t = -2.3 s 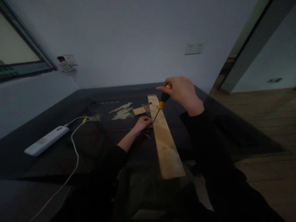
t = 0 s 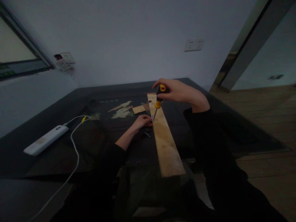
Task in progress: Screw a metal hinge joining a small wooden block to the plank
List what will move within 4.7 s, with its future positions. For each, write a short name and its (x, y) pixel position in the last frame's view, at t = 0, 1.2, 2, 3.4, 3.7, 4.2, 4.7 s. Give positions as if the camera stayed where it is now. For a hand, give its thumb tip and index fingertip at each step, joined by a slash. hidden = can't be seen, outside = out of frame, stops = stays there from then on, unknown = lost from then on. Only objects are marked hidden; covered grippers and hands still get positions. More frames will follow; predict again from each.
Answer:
left hand: (153, 119)/(152, 120) (154, 120)/(151, 120) (153, 120)/(151, 114) (153, 120)/(151, 114) (152, 118)/(151, 114) stops
right hand: (157, 96)/(154, 89) (156, 86)/(158, 83) (160, 89)/(159, 87) (154, 85)/(152, 84) (154, 84)/(156, 84) (155, 86)/(160, 85) (155, 88)/(159, 84)

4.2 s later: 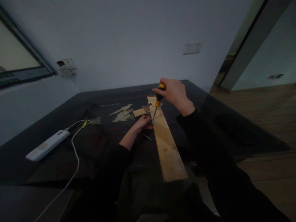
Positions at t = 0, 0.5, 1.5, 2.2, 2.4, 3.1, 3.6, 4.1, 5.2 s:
yellow and black screwdriver: (158, 103) (158, 103) (178, 105) (177, 110) (176, 111) (175, 113) stops
right hand: (154, 90)/(160, 89) (154, 92)/(159, 88) (187, 102)/(191, 103) (178, 114)/(176, 111) (177, 117)/(174, 113) (176, 119)/(173, 115) (176, 120)/(173, 116) (175, 119)/(172, 116) (173, 115)/(173, 110)

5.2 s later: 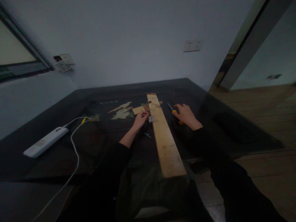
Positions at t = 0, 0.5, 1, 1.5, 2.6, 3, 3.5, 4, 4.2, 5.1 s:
small wooden block: (139, 110) (139, 110) (140, 109) (141, 111) (145, 121) stops
left hand: (148, 115)/(148, 115) (147, 115)/(148, 113) (139, 111)/(140, 108) (143, 113)/(141, 108) (147, 126)/(148, 116) stops
right hand: (172, 113)/(172, 108) (150, 122)/(149, 116) (150, 122)/(150, 117) (150, 122)/(150, 117) (150, 121)/(150, 117) (151, 122)/(149, 117) (151, 121)/(150, 115) (149, 132)/(149, 132) (149, 134)/(148, 133) (147, 130)/(148, 130)

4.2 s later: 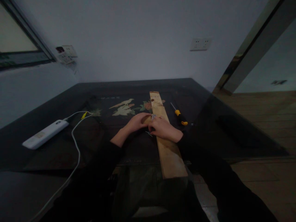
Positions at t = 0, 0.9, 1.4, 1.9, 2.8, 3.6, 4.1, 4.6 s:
silver screw: (148, 132) (146, 129) (158, 113) (161, 110) (151, 113) stops
right hand: (151, 132)/(150, 131) (150, 129)/(150, 129) (155, 115)/(158, 114) (159, 111)/(161, 109) (151, 112)/(149, 111) (151, 113)/(148, 113) stops

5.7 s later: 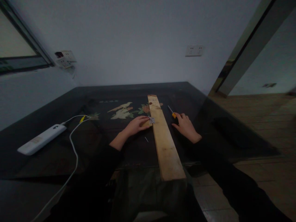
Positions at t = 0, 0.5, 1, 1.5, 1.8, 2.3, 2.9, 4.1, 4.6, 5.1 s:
yellow and black screwdriver: (174, 115) (175, 115) (163, 94) (149, 93) (150, 95) (149, 98) (149, 98) (141, 103) (144, 101) (145, 100)
right hand: (173, 123)/(175, 114) (176, 120)/(176, 112) (168, 90)/(172, 83) (150, 81)/(153, 74) (149, 85)/(151, 76) (146, 89)/(148, 81) (146, 90)/(146, 81) (131, 98)/(130, 86) (133, 90)/(134, 85) (138, 93)/(137, 91)

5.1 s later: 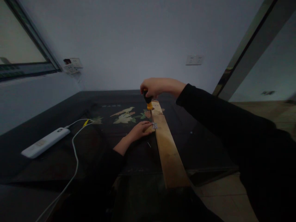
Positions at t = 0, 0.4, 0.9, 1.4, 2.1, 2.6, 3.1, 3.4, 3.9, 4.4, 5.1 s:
right hand: (144, 99)/(142, 97) (140, 93)/(145, 90) (143, 96)/(144, 93) (143, 99)/(142, 97) (135, 98)/(137, 96) (136, 99)/(136, 96) (138, 98)/(137, 97) (138, 97)/(138, 97) (137, 97)/(138, 96) (138, 97)/(139, 96) (139, 99)/(136, 97)

